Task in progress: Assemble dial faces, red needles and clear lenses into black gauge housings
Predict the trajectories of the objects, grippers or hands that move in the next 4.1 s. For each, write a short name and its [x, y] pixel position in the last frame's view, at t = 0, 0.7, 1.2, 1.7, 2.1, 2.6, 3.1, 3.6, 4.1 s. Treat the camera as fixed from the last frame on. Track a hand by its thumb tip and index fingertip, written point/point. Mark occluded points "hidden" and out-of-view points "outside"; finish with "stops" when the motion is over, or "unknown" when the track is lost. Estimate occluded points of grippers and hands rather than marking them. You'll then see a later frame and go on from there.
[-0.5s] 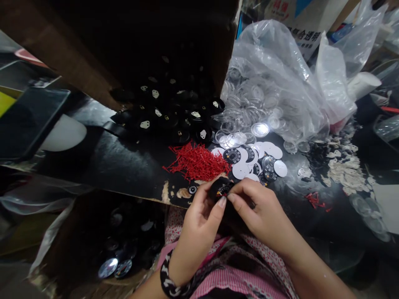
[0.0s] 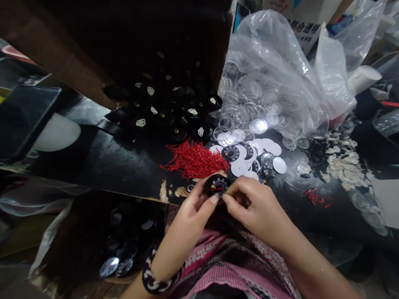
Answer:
black gauge housing with dial: [216, 185] [216, 176] [214, 179] [218, 192] [141, 235] [142, 240] [143, 246] [144, 252] [144, 252]
black gauge housing: hidden hidden hidden hidden hidden [94, 128] [190, 185] [213, 187] [221, 185]
printed dial face: hidden hidden hidden hidden hidden hidden [246, 164] [230, 181] [223, 186]
red needle: [219, 188] [216, 177] hidden hidden hidden hidden hidden hidden hidden
left hand: [219, 193]/[219, 177] [209, 181]/[212, 170] [205, 176]/[216, 171] [226, 195]/[227, 177] [152, 239]/[153, 216] [111, 134]/[110, 123] [179, 181]/[187, 174] [198, 180]/[210, 171] [218, 189]/[220, 174]
right hand: [226, 195]/[229, 201] [239, 148]/[240, 143] [232, 169]/[221, 157] [223, 166]/[223, 185] [212, 184]/[210, 191] [221, 193]/[220, 196] [250, 161]/[249, 163] [237, 180]/[234, 174] [230, 179]/[230, 177]

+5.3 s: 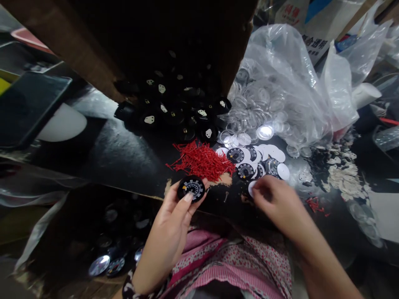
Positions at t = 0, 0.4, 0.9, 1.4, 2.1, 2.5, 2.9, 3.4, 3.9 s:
black gauge housing: [191, 189] [217, 174] [205, 188] [190, 180] [219, 187] [221, 190] [222, 186] [221, 182] [223, 188]
printed dial face: [193, 189] [217, 174] [207, 188] [190, 180] [222, 188] [223, 192] [222, 186] [222, 183] hidden
clear round lens: hidden hidden hidden hidden hidden hidden hidden [265, 136] [225, 189]
left hand: [190, 190]/[191, 179] [215, 175]/[216, 167] [205, 187]/[205, 176] [194, 181]/[196, 168] [222, 193]/[222, 182] [222, 193]/[225, 181] [216, 188]/[219, 181] [214, 184]/[217, 173] [225, 190]/[226, 173]
right hand: [255, 190]/[255, 192] [287, 194]/[282, 194] [228, 179]/[230, 183] [226, 186]/[226, 189] [229, 193]/[230, 200] [229, 198]/[233, 205] [229, 187]/[227, 191] [265, 137]/[261, 132] [228, 175]/[222, 176]

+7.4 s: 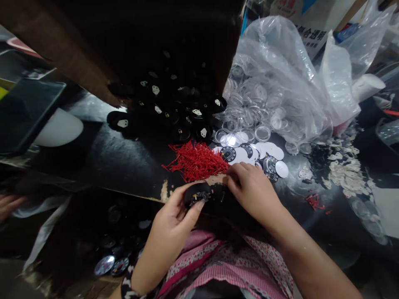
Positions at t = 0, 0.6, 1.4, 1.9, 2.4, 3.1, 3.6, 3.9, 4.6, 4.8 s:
black gauge housing: [198, 195] [194, 185] [199, 188] [203, 186] [209, 181] [210, 188] [214, 184] [215, 182] [214, 170] [217, 174]
printed dial face: [199, 198] [194, 186] [200, 188] [205, 186] [210, 181] [213, 183] [215, 184] [216, 182] [215, 170] [218, 175]
red needle: hidden hidden hidden hidden [214, 189] [215, 186] [216, 184] [216, 183] [215, 171] hidden
left hand: [201, 198]/[200, 184] [193, 185]/[195, 175] [199, 185]/[201, 177] [200, 186]/[201, 177] [208, 186]/[207, 173] [213, 193]/[213, 181] [209, 188]/[213, 180] [210, 188]/[212, 176] [205, 167]/[215, 162] [207, 171]/[216, 168]
right hand: [228, 176]/[227, 177] [227, 176]/[229, 178] [238, 173]/[232, 170] [219, 182]/[222, 182] [218, 188]/[217, 192] [220, 196]/[224, 206] [220, 186]/[219, 189] [250, 146]/[251, 141] [229, 174]/[223, 157] [231, 170]/[219, 159]

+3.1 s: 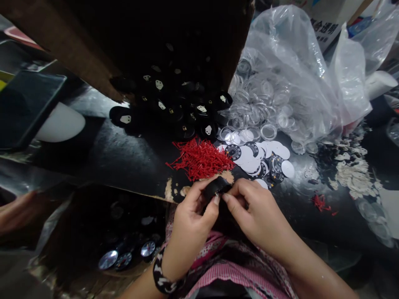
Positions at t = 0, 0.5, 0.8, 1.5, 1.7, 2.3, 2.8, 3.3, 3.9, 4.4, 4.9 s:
black gauge housing: [216, 188] [220, 184] [221, 181] [220, 169] [223, 173] [224, 182] [222, 184] [236, 195] [228, 197] hidden hidden
black gauge housing: [122, 116] [122, 116] [122, 116] [122, 116] [122, 116] [122, 116] [122, 116] [122, 116] [122, 116] [122, 116] [133, 130]
printed dial face: [219, 182] [221, 183] [222, 181] [221, 169] [224, 174] [224, 182] [223, 184] hidden hidden hidden hidden
red needle: [221, 185] [222, 183] [222, 182] [221, 170] hidden hidden hidden hidden hidden hidden hidden
clear round lens: hidden hidden hidden hidden [226, 175] [226, 183] [223, 184] [237, 198] [228, 199] hidden hidden
left hand: [219, 193]/[220, 180] [216, 187]/[219, 179] [216, 188]/[217, 175] [211, 166]/[221, 161] [213, 170]/[222, 167] [221, 177]/[224, 172] [222, 183]/[224, 174] [240, 199]/[237, 174] [239, 198]/[238, 179] [136, 213]/[136, 194] [150, 133]/[137, 121]
right hand: [226, 196]/[231, 206] [227, 185]/[225, 189] [257, 145]/[258, 140] [236, 173]/[229, 155] [239, 170]/[226, 158] [226, 196]/[226, 162] [224, 199]/[225, 165] [242, 167]/[239, 185] [232, 173]/[238, 190] [210, 188]/[213, 198] [239, 167]/[236, 159]

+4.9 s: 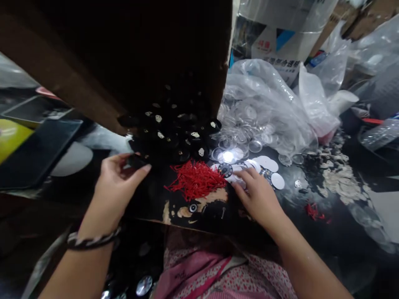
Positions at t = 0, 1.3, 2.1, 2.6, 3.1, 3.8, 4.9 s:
black gauge housing: [137, 161] [208, 212] [216, 200] [217, 211] [187, 207] [195, 203] [211, 201]
printed dial face: [225, 169] [233, 173] [218, 199] [219, 211] [189, 208] [197, 202] [215, 202]
left hand: [151, 161]/[140, 152] [199, 201]/[212, 202] [208, 198]/[215, 191] [222, 215]/[222, 198] [186, 208]/[188, 196] [196, 205]/[198, 194] [216, 207]/[215, 194]
right hand: [231, 184]/[228, 177] [235, 175]/[234, 171] [227, 194]/[227, 195] [225, 208]/[229, 203] [216, 188]/[219, 188] [220, 197]/[222, 201] [223, 205]/[221, 210]

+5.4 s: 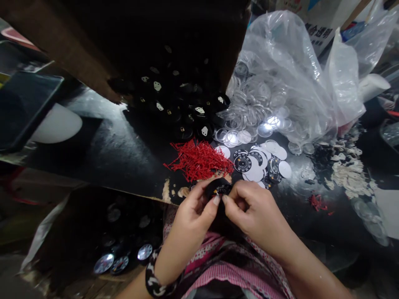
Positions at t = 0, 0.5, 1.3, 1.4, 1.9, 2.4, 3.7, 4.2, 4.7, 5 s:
black gauge housing: [218, 189] [221, 183] [224, 187] [220, 184] [231, 187] [239, 191] [270, 238] hidden hidden hidden
clear round lens: hidden hidden [275, 148] [274, 146] [234, 189] [240, 192] [271, 241] hidden hidden hidden
left hand: [218, 194]/[220, 181] [217, 188]/[219, 178] [214, 182]/[219, 175] [214, 183]/[219, 176] [234, 183]/[235, 170] [244, 197]/[240, 174] [280, 249]/[267, 204] unknown
right hand: [226, 197]/[231, 209] [229, 186]/[227, 188] [269, 147]/[271, 141] [274, 144]/[274, 140] [241, 177]/[229, 171] [250, 162]/[246, 180] [304, 207]/[284, 228] [281, 219]/[274, 226] [343, 203]/[350, 195] [349, 208]/[348, 194]

